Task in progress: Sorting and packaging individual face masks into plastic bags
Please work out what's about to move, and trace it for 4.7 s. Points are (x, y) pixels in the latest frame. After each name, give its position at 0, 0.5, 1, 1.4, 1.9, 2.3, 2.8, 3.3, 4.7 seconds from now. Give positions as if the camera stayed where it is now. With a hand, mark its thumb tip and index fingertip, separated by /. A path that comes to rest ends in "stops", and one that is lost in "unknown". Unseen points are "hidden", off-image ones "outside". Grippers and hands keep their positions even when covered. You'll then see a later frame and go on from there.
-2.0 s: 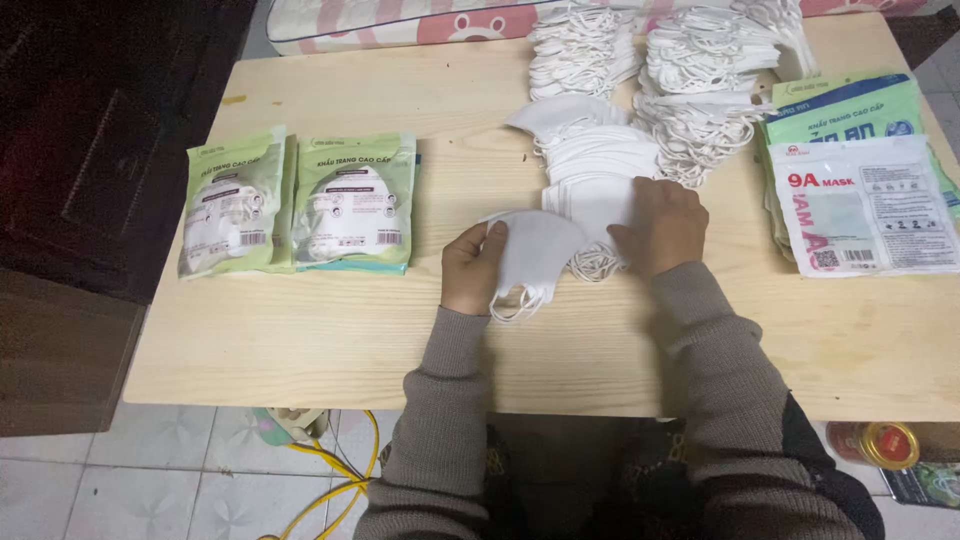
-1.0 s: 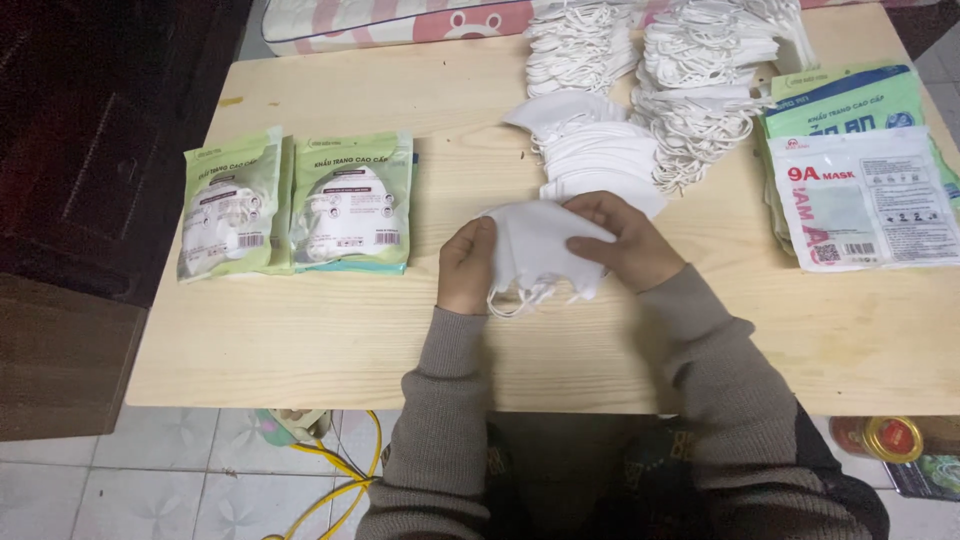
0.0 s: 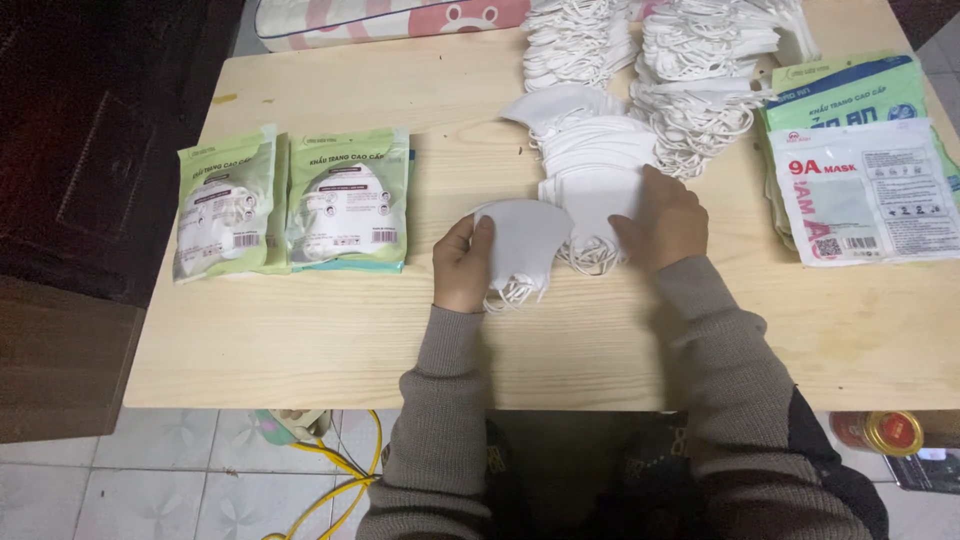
stack of white face masks: (518, 247) (511, 243) (517, 252) (537, 254) (525, 246) (521, 244) (510, 243) (533, 252) (508, 242)
white face mask: (600, 202) (600, 200) (552, 241) (546, 250) hidden hidden hidden hidden hidden
white face mask: hidden hidden hidden hidden (601, 201) (600, 204) (587, 199) (542, 246) hidden
left hand: (486, 220)/(494, 210) (476, 217)/(484, 208) (495, 218)/(506, 210) (508, 222)/(516, 212) (491, 220)/(497, 209) (486, 219)/(492, 208) (481, 216)/(488, 205) (505, 221)/(508, 211) (481, 218)/(483, 205)
right hand: (615, 219)/(645, 169) (641, 184)/(643, 176) (582, 215)/(584, 210) (572, 227)/(573, 220) (623, 220)/(647, 175) (640, 209)/(644, 202) (629, 189)/(630, 181) (573, 222)/(575, 219) (650, 177)/(652, 171)

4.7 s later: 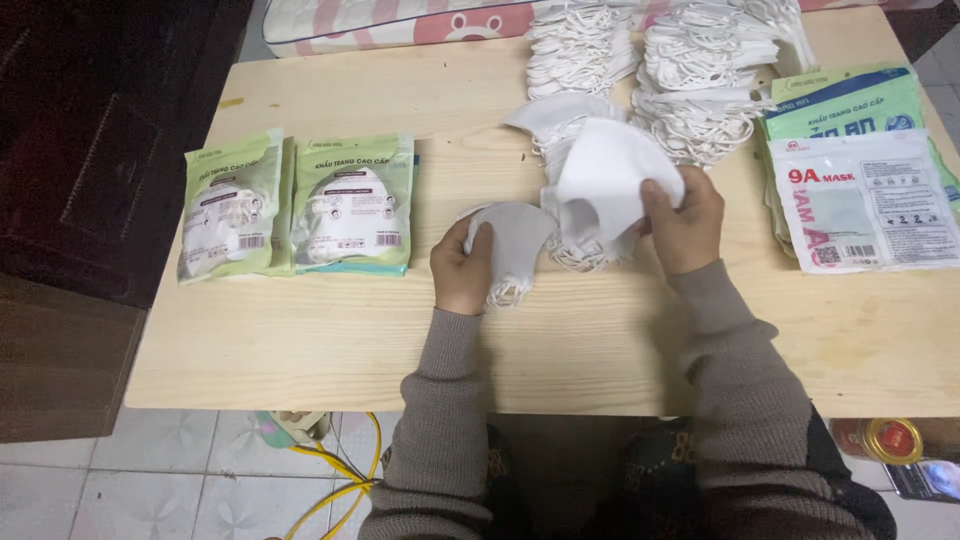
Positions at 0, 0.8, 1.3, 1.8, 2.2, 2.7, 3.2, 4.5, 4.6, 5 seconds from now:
stack of white face masks: (510, 247) (529, 253) (521, 249) (518, 245) (516, 245) (506, 241) (519, 255) (508, 246) stops
white face mask: (615, 177) (541, 245) hidden hidden hidden hidden hidden hidden hidden hidden
white face mask: hidden hidden (599, 209) (596, 211) (594, 213) (608, 187) (553, 243) hidden hidden hidden
white face mask: hidden hidden hidden hidden hidden hidden hidden (594, 217) (593, 217) (616, 200)
right hand: (651, 184)/(653, 179) (588, 222)/(586, 217) (623, 223)/(649, 180) (636, 208)/(634, 202) (639, 207)/(641, 205) (672, 176)/(672, 174) (599, 215)/(596, 211) (643, 210)/(645, 206) (644, 208)/(649, 208) (681, 180)/(694, 175)

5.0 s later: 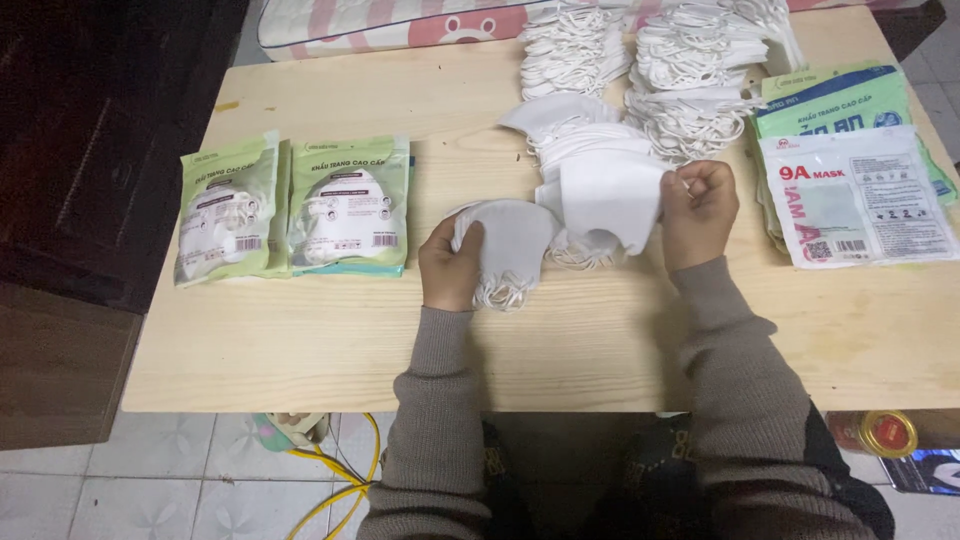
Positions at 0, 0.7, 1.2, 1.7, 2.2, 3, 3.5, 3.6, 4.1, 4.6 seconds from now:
stack of white face masks: (506, 247) (539, 261) (503, 275) (541, 260) (538, 258) (520, 272) (526, 273) (527, 273) (526, 258) (508, 300)
white face mask: (610, 199) (549, 248) hidden hidden hidden hidden hidden hidden hidden hidden
left hand: (476, 224)/(473, 209) (508, 233)/(498, 218) (491, 234)/(499, 247) (507, 234)/(547, 217) (497, 240)/(530, 220) (515, 239)/(517, 242) (510, 266)/(515, 237) (515, 266)/(516, 236) (481, 227)/(453, 202) (463, 212)/(488, 224)
right hand: (675, 179)/(687, 173) (599, 223)/(593, 214) (542, 273)/(532, 260) (549, 284)/(552, 260) (534, 289)/(553, 242) (543, 257)/(523, 245) (541, 274)/(546, 235) (545, 273)/(554, 240) (537, 254)/(547, 234) (527, 303)/(523, 270)

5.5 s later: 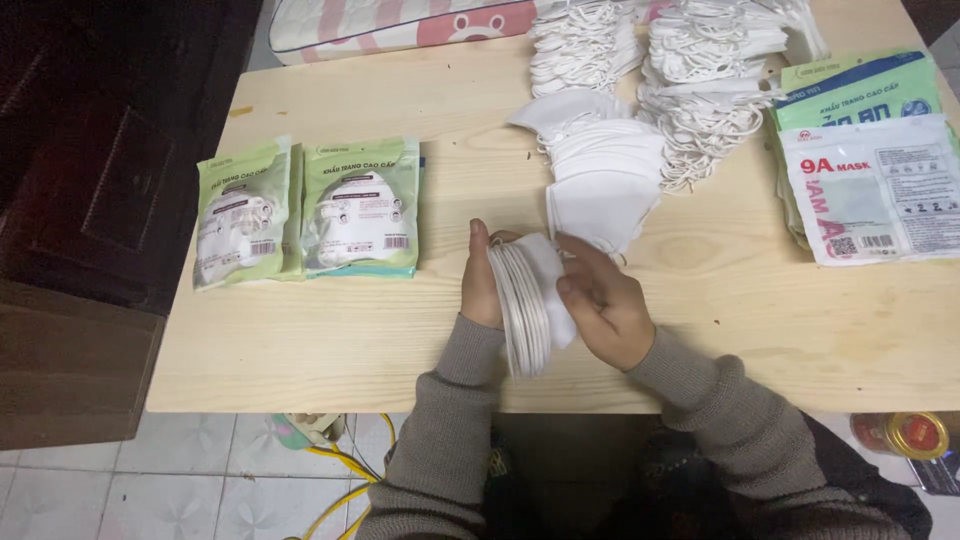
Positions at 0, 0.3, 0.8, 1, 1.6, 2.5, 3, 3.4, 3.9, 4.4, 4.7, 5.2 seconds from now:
left hand: (473, 219)/(518, 245) (476, 221)/(524, 245) (479, 221)/(526, 243) (481, 220)/(532, 242) (478, 218)/(526, 237) (479, 217)/(527, 238) (482, 216)/(531, 238) (485, 217)/(532, 238) (482, 216)/(528, 238) (484, 220)/(528, 238) (484, 216)/(527, 236) (503, 224)/(522, 242)
right hand: (565, 282)/(561, 243) (556, 303)/(548, 279) (566, 283)/(548, 262) (544, 311)/(543, 273) (548, 306)/(542, 277) (557, 294)/(547, 263) (543, 308)/(542, 271) (545, 308)/(539, 275) (566, 294)/(538, 277) (547, 306)/(541, 279) (567, 290)/(541, 265) (541, 308)/(568, 231)

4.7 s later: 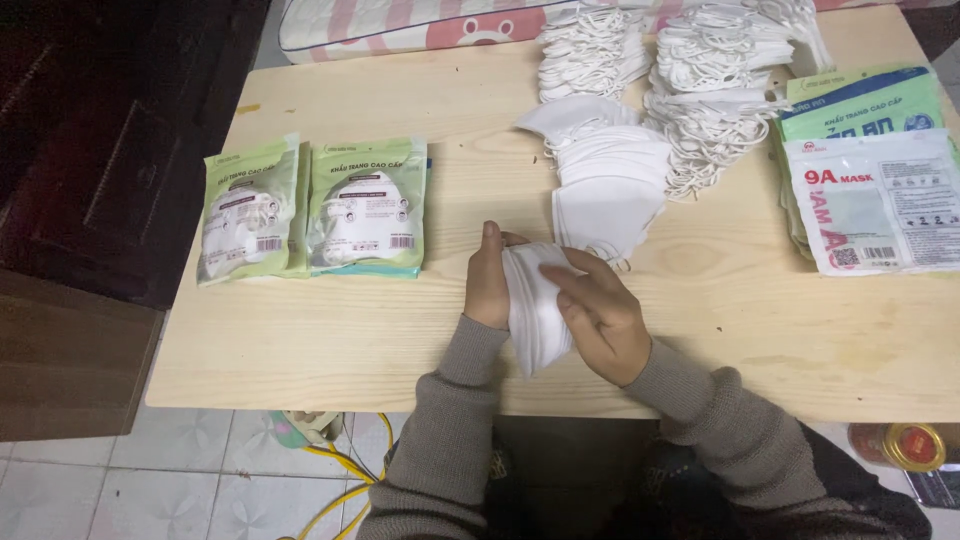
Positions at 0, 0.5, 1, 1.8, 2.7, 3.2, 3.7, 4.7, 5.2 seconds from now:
stack of white face masks: (538, 306) (540, 305) (568, 264) (563, 287) (563, 281) (570, 273) (576, 286) (451, 202) (444, 192)
white 9A mask plastic bag: (881, 202) (881, 202) (881, 202) (881, 202) (881, 202) (881, 202) (881, 202) (897, 198) (662, 327)
left hand: (489, 220)/(531, 242) (508, 229)/(526, 247) (529, 247)/(521, 237) (580, 320)/(539, 254) (573, 326)/(539, 275) (552, 307)/(535, 270) (551, 311)/(550, 284) (470, 252)/(458, 224) (462, 236)/(448, 220)
right hand: (572, 296)/(546, 270) (545, 313)/(573, 237) (606, 262)/(617, 230) (573, 323)/(596, 251) (568, 303)/(596, 257) (567, 293)/(587, 262) (591, 310)/(609, 273) (840, 245)/(846, 245) (605, 259)/(603, 223)

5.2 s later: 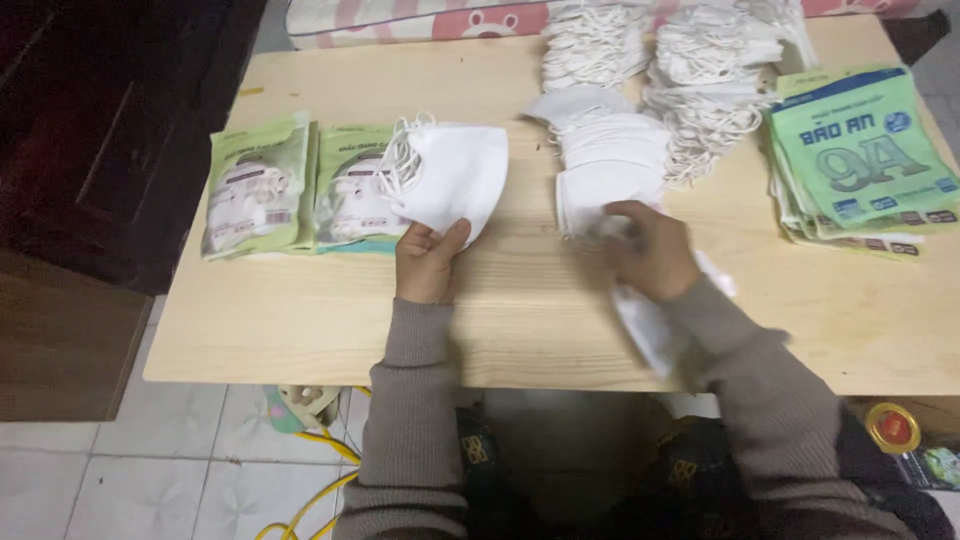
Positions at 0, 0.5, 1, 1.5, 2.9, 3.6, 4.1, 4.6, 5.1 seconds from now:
stack of white face masks: (450, 175) (519, 195) (668, 265) (709, 238) (617, 281) (595, 286) (591, 290) (582, 290) (559, 281)
white 9A mask plastic bag: (660, 307) (569, 299) (554, 291) (550, 296) (528, 297) (528, 278) (544, 280) (549, 284) (561, 285)
left hand: (466, 219)/(453, 203) (514, 252)/(502, 242) (602, 287)/(601, 265) (616, 277)/(600, 275) (574, 295)/(560, 250) (576, 284)/(572, 225) (596, 302)/(608, 259) (601, 299)/(614, 256) (627, 319)/(636, 284)
right hand: (604, 246)/(602, 211) (597, 216)/(557, 192) (680, 274)/(674, 263) (706, 242)/(712, 218) (631, 294)/(627, 271) (595, 294)/(598, 275) (575, 290)/(575, 271) (593, 317)/(591, 297) (594, 319)/(582, 298)

